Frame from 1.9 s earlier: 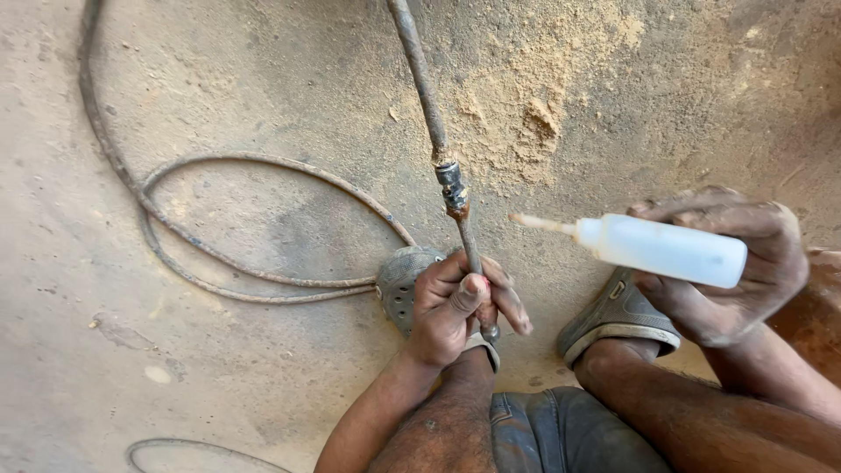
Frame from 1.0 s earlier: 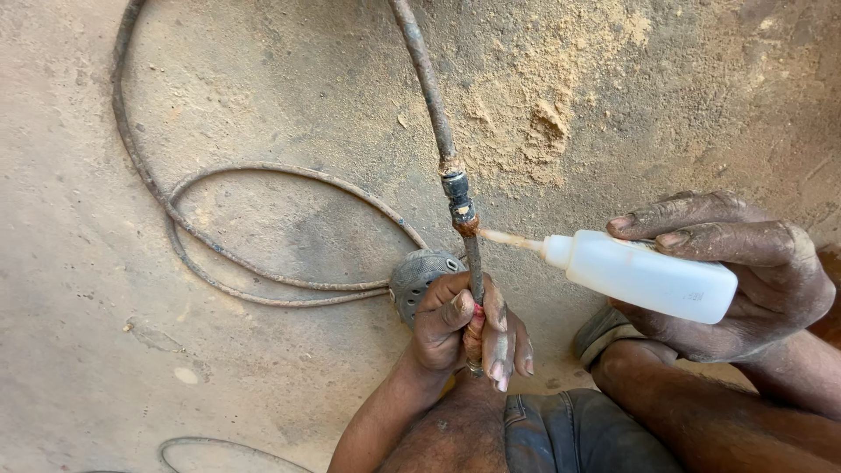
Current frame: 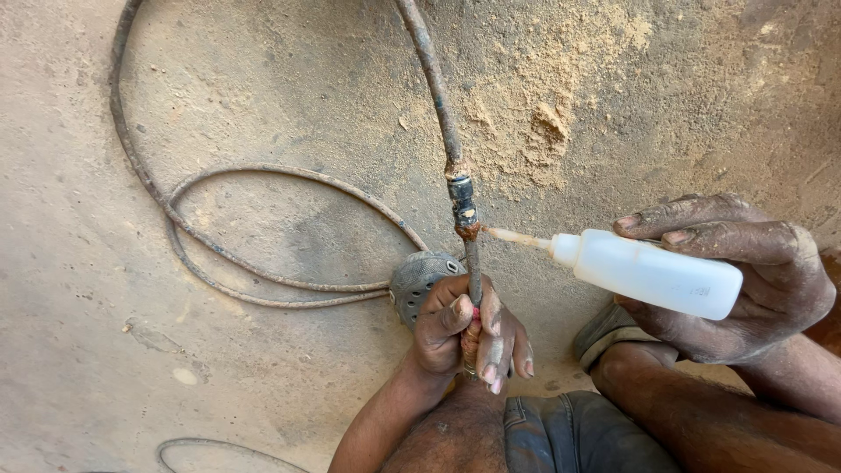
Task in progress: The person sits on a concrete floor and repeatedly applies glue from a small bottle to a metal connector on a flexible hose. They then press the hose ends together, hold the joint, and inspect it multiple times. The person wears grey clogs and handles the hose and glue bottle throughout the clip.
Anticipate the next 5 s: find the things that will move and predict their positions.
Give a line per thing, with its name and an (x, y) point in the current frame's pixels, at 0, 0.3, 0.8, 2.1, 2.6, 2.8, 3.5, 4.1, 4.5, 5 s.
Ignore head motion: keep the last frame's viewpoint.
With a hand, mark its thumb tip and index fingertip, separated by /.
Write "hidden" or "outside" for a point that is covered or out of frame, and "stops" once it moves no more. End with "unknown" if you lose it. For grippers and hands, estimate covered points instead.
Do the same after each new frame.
flexible hose with metal connector: (463, 201) (460, 203) (470, 198) (498, 182) (500, 182) (502, 181) (516, 174) (518, 168) (516, 167) (506, 149)
small white glue bottle: (645, 272) (642, 269) (652, 271) (659, 250) (662, 235) (667, 234) (662, 229) (646, 222) (662, 210) (715, 130)
left hand: (459, 305)/(485, 329) (456, 306)/(480, 332) (465, 302)/(493, 323) (504, 288)/(521, 296) (508, 286)/(524, 297) (509, 286)/(525, 297) (521, 268)/(525, 278) (522, 262)/(520, 270) (519, 260)/(519, 270) (526, 239)/(528, 240)
right hand: (638, 299)/(694, 234) (634, 294)/(694, 233) (641, 298)/(699, 230) (645, 256)/(703, 203) (644, 252)/(705, 195) (653, 247)/(717, 190) (649, 250)/(712, 185) (630, 243)/(679, 185) (647, 227)/(697, 179) (707, 152)/(758, 130)

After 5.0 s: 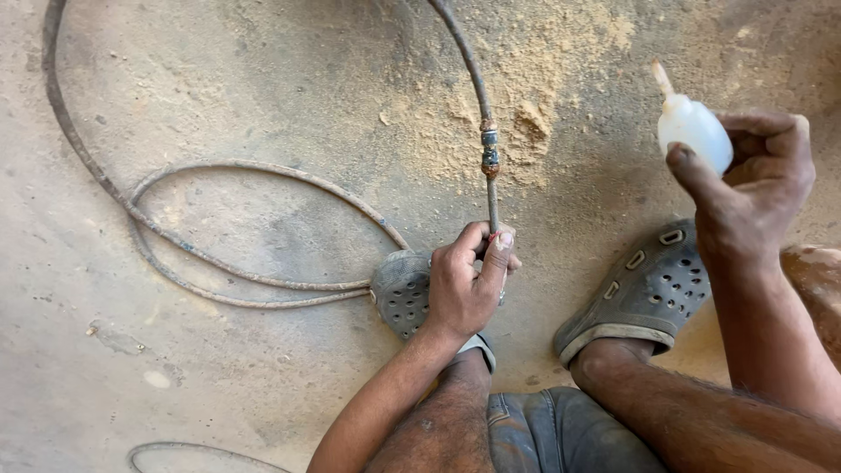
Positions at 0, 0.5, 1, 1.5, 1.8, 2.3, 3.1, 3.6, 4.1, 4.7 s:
flexible hose with metal connector: (489, 147) (501, 149) (496, 153) (517, 144) (509, 158) (497, 136) (506, 126) (514, 140) (501, 139) (502, 145)
small white glue bottle: (691, 131) (710, 126) (798, 30) stops
left hand: (508, 238)/(510, 239) (523, 239)/(528, 231) (523, 243)/(527, 233) (547, 240)/(541, 226) (472, 161)/(469, 135) (417, 139)/(411, 138) (400, 126)/(407, 137) (438, 146)/(423, 150) (419, 141)/(414, 146) (420, 152)/(422, 152)
right hand: (683, 153)/(732, 132) (697, 147)/(737, 112) (747, 23)/outside (543, 255)/(546, 213) (574, 216)/(569, 195) (591, 152)/(585, 140) (588, 134)/(591, 122) (599, 135)/(604, 124) (599, 139)/(579, 138) (592, 137)/(574, 134)

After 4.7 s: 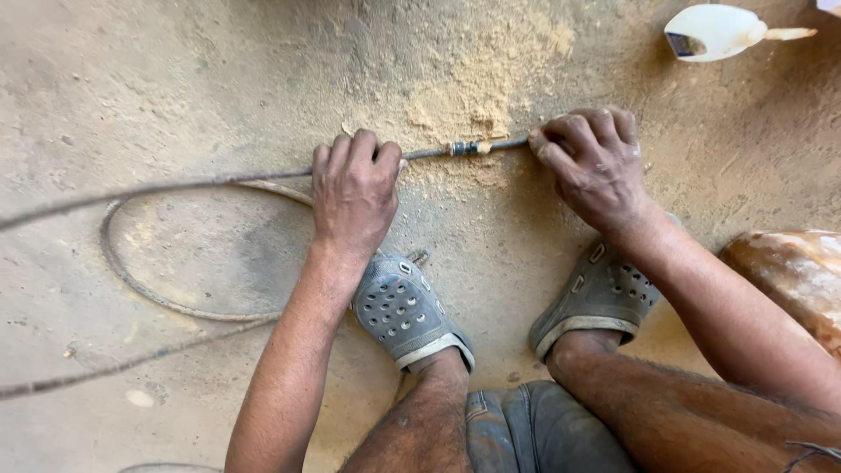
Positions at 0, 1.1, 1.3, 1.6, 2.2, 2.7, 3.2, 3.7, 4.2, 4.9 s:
flexible hose with metal connector: (464, 148) (470, 150) (473, 145) (473, 144) (474, 153) (480, 130) (489, 146) (471, 123) (474, 126) (478, 129)
left hand: (386, 159)/(388, 159) (394, 161)/(393, 155) (396, 161)/(392, 153) (389, 163)/(387, 149) (380, 153)/(378, 162) (394, 126)/(384, 137) (405, 155)/(403, 157) (385, 126)/(393, 127) (395, 132)/(399, 135) (403, 134)/(404, 138)
right hand: (548, 137)/(531, 135) (538, 137)/(524, 123) (540, 131)/(530, 121) (553, 126)/(532, 121) (526, 165)/(528, 146) (563, 149)/(552, 142) (538, 130)/(549, 121) (549, 113)/(523, 106) (557, 110)/(528, 113) (562, 119)/(542, 115)

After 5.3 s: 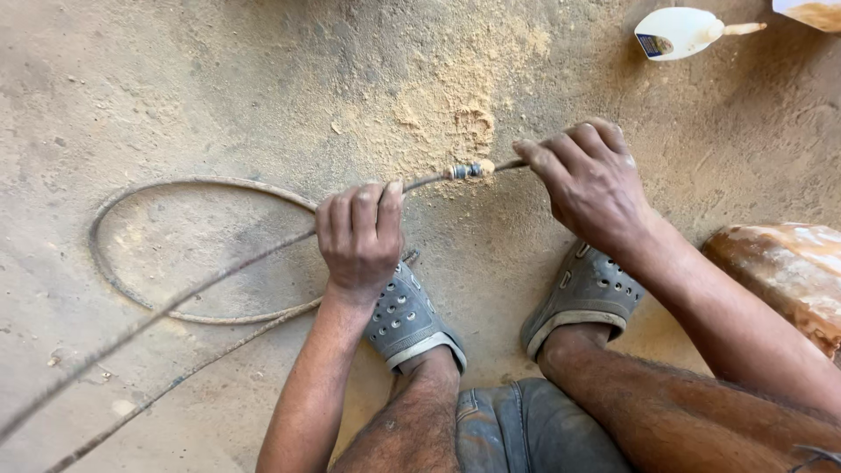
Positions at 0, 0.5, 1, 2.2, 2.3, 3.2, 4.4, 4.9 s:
flexible hose with metal connector: (467, 171) (487, 201) (483, 171) (524, 211) (531, 221) (533, 203) (508, 119) (521, 107)
left hand: (400, 190)/(391, 185) (423, 229)/(412, 215) (442, 217)/(428, 205) (486, 268)/(474, 269) (488, 273)/(478, 279) (498, 258)/(487, 257) (484, 163)/(471, 164) (484, 177)/(482, 171)
right hand: (547, 155)/(525, 145) (576, 179)/(564, 174) (530, 214)/(540, 144) (591, 186)/(521, 171) (584, 187)/(532, 188) (592, 154)/(497, 161) (639, 183)/(646, 116) (583, 174)/(575, 155)

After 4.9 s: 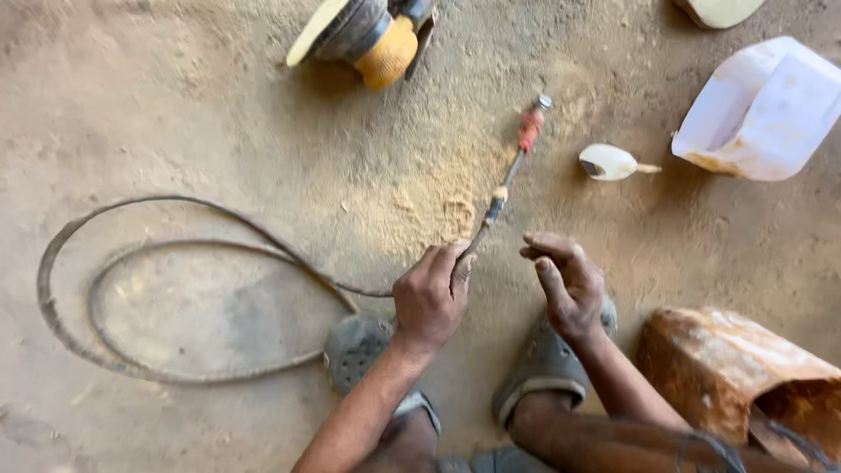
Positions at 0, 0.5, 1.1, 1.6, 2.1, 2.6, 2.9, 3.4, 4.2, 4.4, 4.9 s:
flexible hose with metal connector: (495, 208) (501, 210) (499, 315) (532, 95) (554, 302) (522, 75) (524, 88) (520, 225) (479, 304) (480, 306) (486, 277)
left hand: (465, 259)/(463, 254) (465, 273)/(467, 259) (438, 288)/(434, 271) (408, 265)/(421, 246) (469, 281)/(458, 255) (441, 296)/(431, 278) (436, 308)/(430, 292) (438, 302)/(435, 260) (435, 301)/(471, 267) (464, 301)/(485, 292) (446, 288)/(468, 244)
right hand: (543, 263)/(537, 247) (538, 263)/(528, 252) (607, 311)/(579, 292) (521, 198)/(525, 183) (765, 257)/(749, 192) (517, 157)/(529, 119) (515, 131)/(534, 112) (526, 237)/(512, 217) (485, 317)/(468, 292) (492, 313)/(466, 294) (504, 291)/(477, 281)

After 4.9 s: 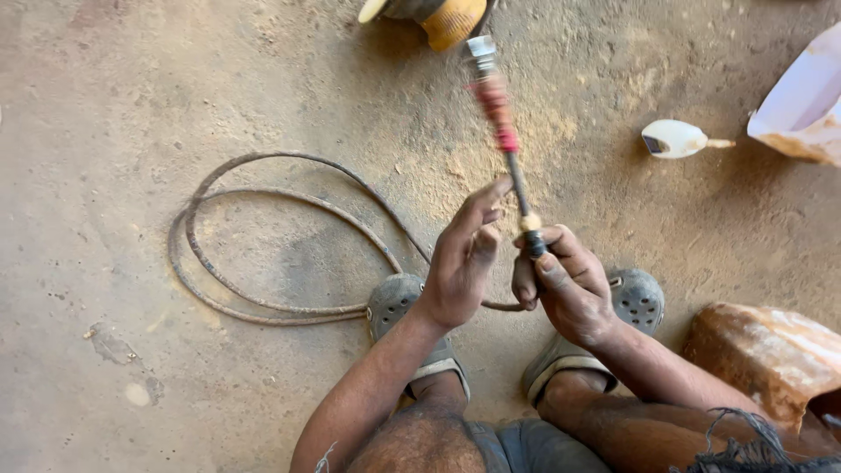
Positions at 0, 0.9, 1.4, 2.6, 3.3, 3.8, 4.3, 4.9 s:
flexible hose with metal connector: (534, 242) (666, 203) (681, 203) (665, 149) (655, 135) (611, 159) (369, 213) (366, 239)
yellow and grey orbital sander: (434, 17) (434, 17) (434, 17) (434, 17) (434, 17) (434, 17) (434, 17) outside
left hand: (496, 243)/(520, 206) (487, 257)/(483, 245) (454, 275)/(428, 269) (297, 206)/(269, 227) (395, 203)/(360, 206) (467, 229)/(443, 176) (513, 190)/(513, 159) (331, 96)/(360, 80)
right hand: (551, 257)/(524, 246) (746, 180)/(662, 192) outside outside (817, 5)/(744, 111) outside/(751, 40) (508, 121)/(455, 138) (443, 58)/outside

